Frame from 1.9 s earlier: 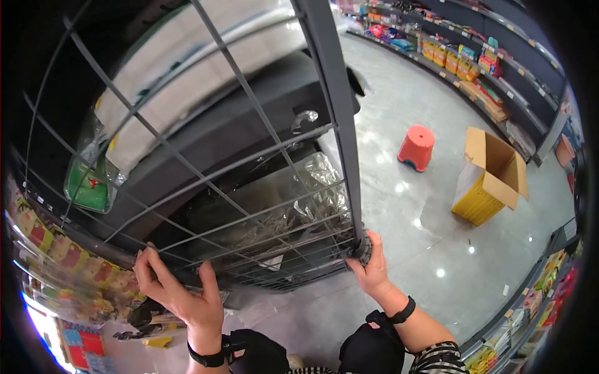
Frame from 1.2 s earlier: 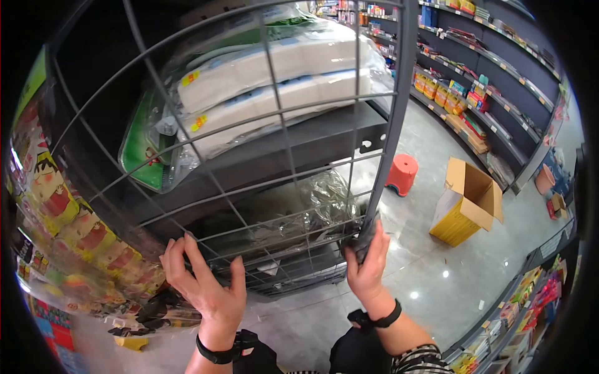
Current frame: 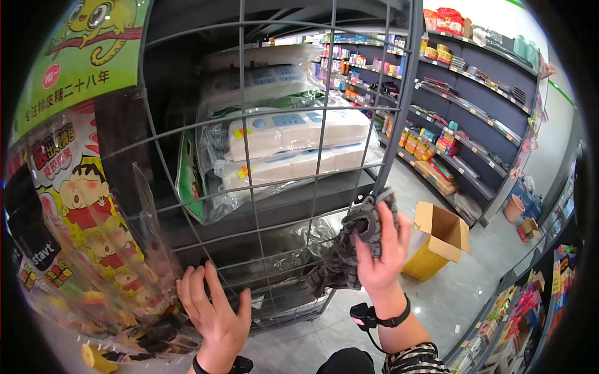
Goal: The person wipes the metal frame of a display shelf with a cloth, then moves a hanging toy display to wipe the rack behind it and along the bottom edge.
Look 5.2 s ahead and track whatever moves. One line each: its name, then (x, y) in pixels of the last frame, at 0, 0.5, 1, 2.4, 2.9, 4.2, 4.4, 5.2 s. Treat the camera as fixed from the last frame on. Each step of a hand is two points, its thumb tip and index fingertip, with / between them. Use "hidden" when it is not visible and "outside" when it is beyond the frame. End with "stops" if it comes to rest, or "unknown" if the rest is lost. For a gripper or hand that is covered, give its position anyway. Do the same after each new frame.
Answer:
dark grey cleaning cloth: (354, 241) (393, 202) (384, 167) (378, 177) (508, 336) (503, 257) (500, 239) (473, 190)
left hand: (238, 297)/(208, 266) (243, 298)/(205, 269) (248, 311)/(215, 271) outside/(200, 362) outside (342, 365)/outside (358, 362)/outside (438, 279)/(431, 293)
right hand: (362, 239)/(381, 209) (406, 184)/(435, 142) (383, 148)/(396, 128) (394, 193)/(399, 171) (507, 340)/(512, 331) (506, 258)/(503, 256) (502, 235)/(498, 234) (472, 189)/(469, 188)

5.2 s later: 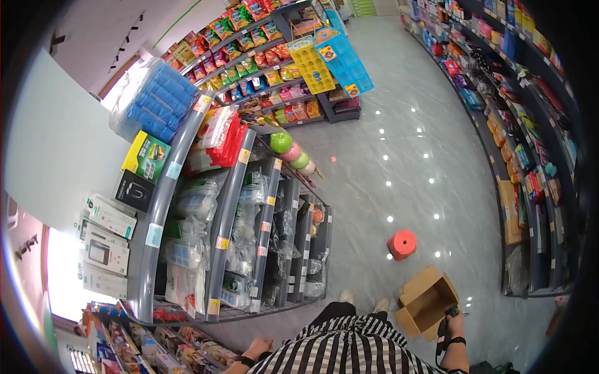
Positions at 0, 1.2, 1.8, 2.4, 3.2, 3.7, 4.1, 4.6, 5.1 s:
dark grey cleaning cloth: (449, 318) (402, 221) (428, 139) (379, 125) (354, 100) (343, 89) (337, 94) (340, 83) (335, 88)
left hand: (273, 347)/(271, 347) (286, 295)/(286, 299) (322, 224)/(325, 235) (328, 208)/(329, 217) (316, 179)/(321, 182) (343, 140)/(349, 145) (346, 133)/(353, 138) (298, 132)/(291, 145) (278, 115)/(271, 131)
right hand: (446, 318)/(452, 311) (401, 222)/(407, 216) (428, 137)/(427, 133) (381, 125)/(381, 125) (366, 106)/(369, 107) (341, 90)/(340, 91) stops

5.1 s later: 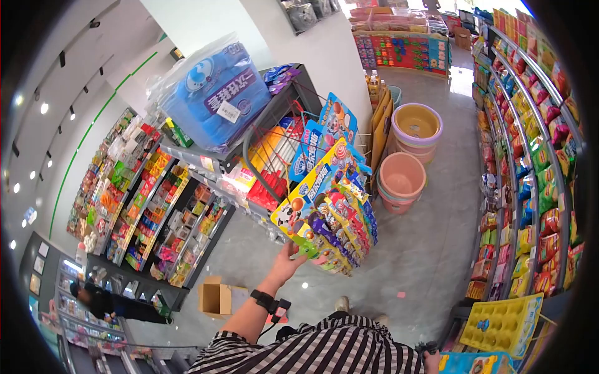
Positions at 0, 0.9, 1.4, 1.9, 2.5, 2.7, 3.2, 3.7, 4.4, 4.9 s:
dark grey cleaning cloth: (428, 349) hidden hidden hidden hidden hidden (424, 332) (416, 331) (386, 279) (304, 147)
yellow hanging display card with lollipop strips: (326, 208) (332, 204) (332, 202) (328, 201) (324, 201) (325, 202) (326, 199) (324, 201) (310, 211) (298, 206)
left hand: (306, 256)/(292, 240) (340, 266)/(329, 235) (344, 266)/(331, 236) unknown
right hand: (417, 356)/(421, 353) (432, 342)/(439, 333) unknown

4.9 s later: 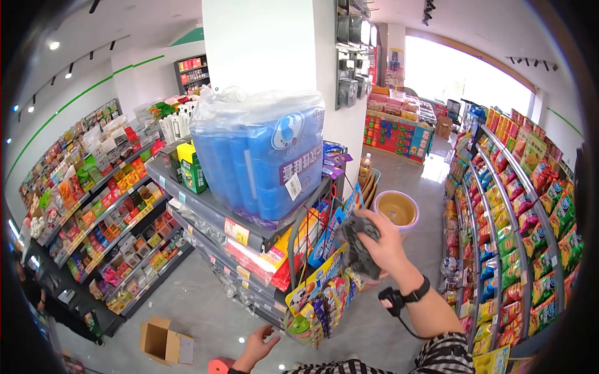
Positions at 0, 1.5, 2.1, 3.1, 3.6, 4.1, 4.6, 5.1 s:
dark grey cleaning cloth: (358, 243) (355, 204) (335, 229) (325, 252) (351, 258) (370, 263) (385, 266) (396, 287)
yellow hanging display card with lollipop strips: (321, 295) (321, 295) (321, 295) (321, 295) (321, 295) (321, 295) (344, 276) (353, 267)
left hand: (280, 338)/(272, 327) (300, 372)/(286, 367) (300, 373)/(285, 369) outside/(283, 371) unknown
right hand: (363, 235)/(363, 214) (350, 199)/(347, 180) (327, 228)/(313, 212) (314, 247)/(300, 234) unknown

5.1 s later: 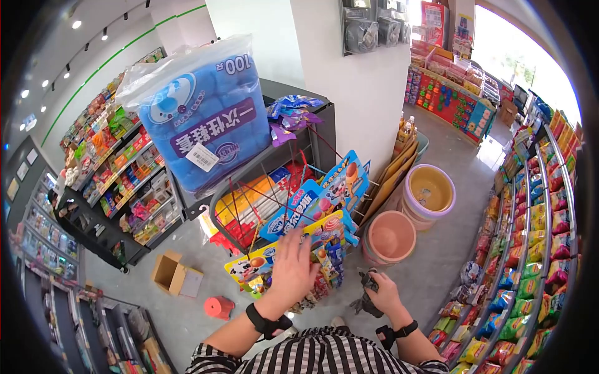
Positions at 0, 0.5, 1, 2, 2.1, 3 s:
dark grey cleaning cloth: (369, 294) (360, 292) (357, 297) (347, 297) (348, 296) (345, 305)
yellow hanging display card with lollipop strips: (304, 257) (313, 263) (318, 265) (302, 259) stops
left hand: (316, 267)/(311, 242) (286, 259)/(272, 232) (253, 268)/(232, 252) (250, 275)/(247, 262) (253, 276)/(249, 261) (270, 297)/(275, 282)
right hand: (368, 288)/(371, 274) (362, 301)/(362, 286) (357, 308)/(357, 293) (348, 308)/(346, 292) (349, 308)/(347, 292) (345, 315)/(346, 301)

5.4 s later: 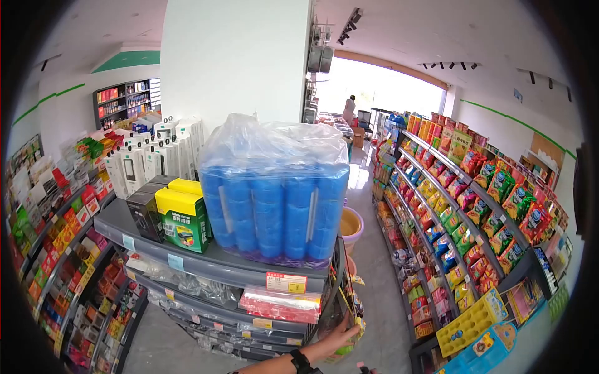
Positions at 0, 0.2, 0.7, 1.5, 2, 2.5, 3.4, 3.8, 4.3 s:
dark grey cleaning cloth: (365, 370) (360, 365) (364, 360) (337, 322) (319, 296) (328, 293) (325, 295) hidden hidden
yellow hanging display card with lollipop strips: (350, 304) (352, 302) (359, 299) (364, 287) (371, 284) (370, 283) (372, 284) (379, 287) (380, 290)
left hand: (359, 325)/(350, 312) (362, 325)/(352, 311) (370, 322)/(355, 306) (380, 314)/(369, 297) (379, 309)/(370, 299) (380, 309)/(370, 299) (380, 307)/(372, 300) (379, 304)/(374, 300) (377, 303)/(370, 301)
right hand: outside (355, 371)/(353, 369) (362, 359)/(359, 357) (341, 330)/(344, 322) (320, 298)/(321, 289) (324, 303)/(324, 290) (324, 298)/(324, 284) (321, 286)/(322, 272) (319, 291)/(319, 275)

